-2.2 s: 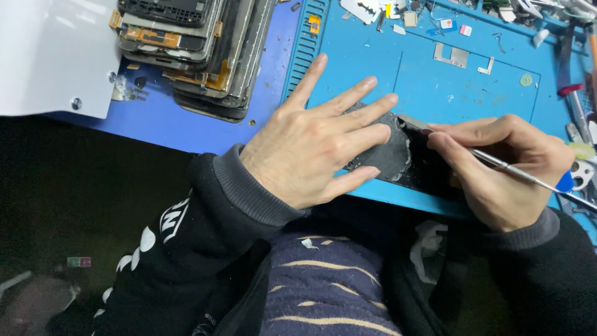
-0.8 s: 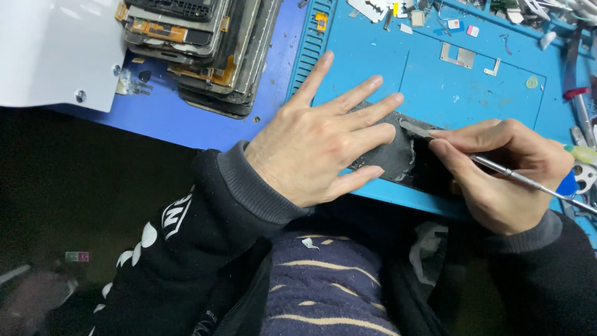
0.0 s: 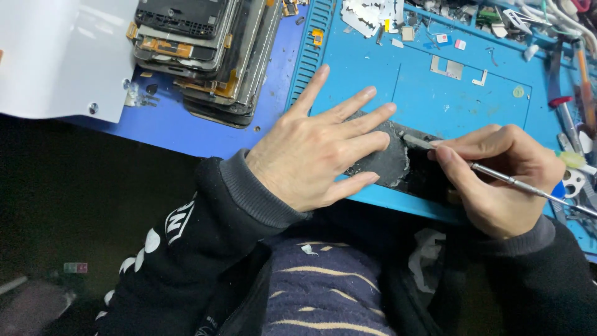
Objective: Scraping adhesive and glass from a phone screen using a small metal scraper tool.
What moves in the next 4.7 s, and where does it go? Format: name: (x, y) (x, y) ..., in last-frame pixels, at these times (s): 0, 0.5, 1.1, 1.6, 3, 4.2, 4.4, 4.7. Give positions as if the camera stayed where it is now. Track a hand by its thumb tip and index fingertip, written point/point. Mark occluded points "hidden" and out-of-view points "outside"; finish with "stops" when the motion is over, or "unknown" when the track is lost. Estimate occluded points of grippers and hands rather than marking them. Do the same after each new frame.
small metal scraper tool: (497, 175) (508, 167) (503, 171) (510, 163) (545, 189) (530, 183) (518, 176) (503, 172)
left hand: (374, 181)/(376, 144) (375, 181)/(379, 142) (388, 173)/(399, 92) (374, 133)/(409, 85) (423, 123)/(403, 117) (393, 187)/(397, 119) (379, 191)/(384, 120) (364, 195)/(375, 130)
right hand: (443, 149)/(467, 160) (465, 137)/(487, 148) (453, 143)/(456, 138) (467, 138)/(469, 128) (482, 153)/(490, 155) (462, 156)/(470, 143) (470, 150)/(473, 143) (471, 154)/(481, 161)

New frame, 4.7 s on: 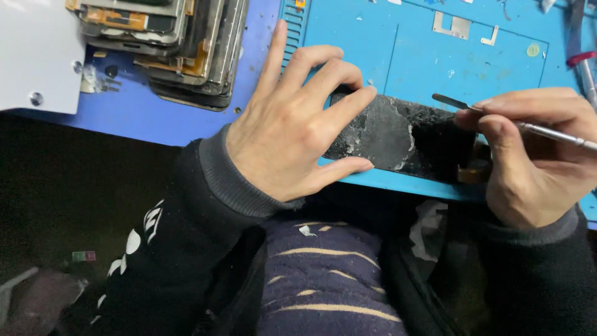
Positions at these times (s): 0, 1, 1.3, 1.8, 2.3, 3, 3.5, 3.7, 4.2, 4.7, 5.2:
small metal scraper tool: (532, 128) (530, 147) (517, 148) (505, 151) (519, 153) (513, 160) (503, 161) (510, 163) (495, 166) (504, 159) (513, 154)
left hand: (361, 171)/(367, 92) (360, 157)/(377, 106) (360, 155)/(377, 107) (352, 147)/(369, 107) (350, 145)/(367, 119) (352, 149)/(368, 123) (358, 154)/(369, 125) (358, 152)/(370, 125) (357, 153)/(374, 123) stops
right hand: (489, 110)/(503, 116) (479, 134)/(520, 135) (467, 140)/(499, 141) (462, 141)/(484, 143) (468, 143)/(498, 142) (464, 143)/(494, 147) (451, 145)/(487, 155) (451, 143)/(488, 152) (444, 147)/(478, 156) (448, 143)/(481, 149) (451, 140)/(486, 153)

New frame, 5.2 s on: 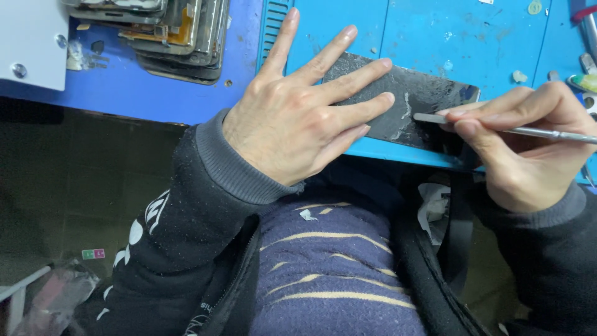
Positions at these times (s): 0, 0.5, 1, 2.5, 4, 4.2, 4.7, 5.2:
small metal scraper tool: (522, 131) (511, 136) (517, 138) (515, 137) (513, 139) (514, 140) (521, 138) (515, 136)

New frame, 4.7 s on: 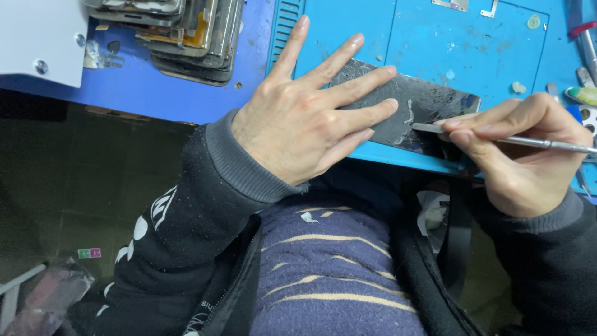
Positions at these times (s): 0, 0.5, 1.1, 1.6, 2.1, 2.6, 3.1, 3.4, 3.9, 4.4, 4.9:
small metal scraper tool: (518, 140) (512, 138) (515, 136) (512, 134) (518, 128) (519, 133) (510, 141) (510, 145) (507, 148) (505, 150) (515, 147)
right hand: (459, 128)/(489, 135) (460, 126)/(491, 128) (457, 129)/(490, 130) (457, 127)/(490, 125) (456, 125)/(491, 123) (458, 126)/(491, 126) (453, 128)/(488, 133) (453, 130)/(487, 136) (450, 130)/(485, 141) (448, 130)/(480, 134) (452, 131)/(485, 134)

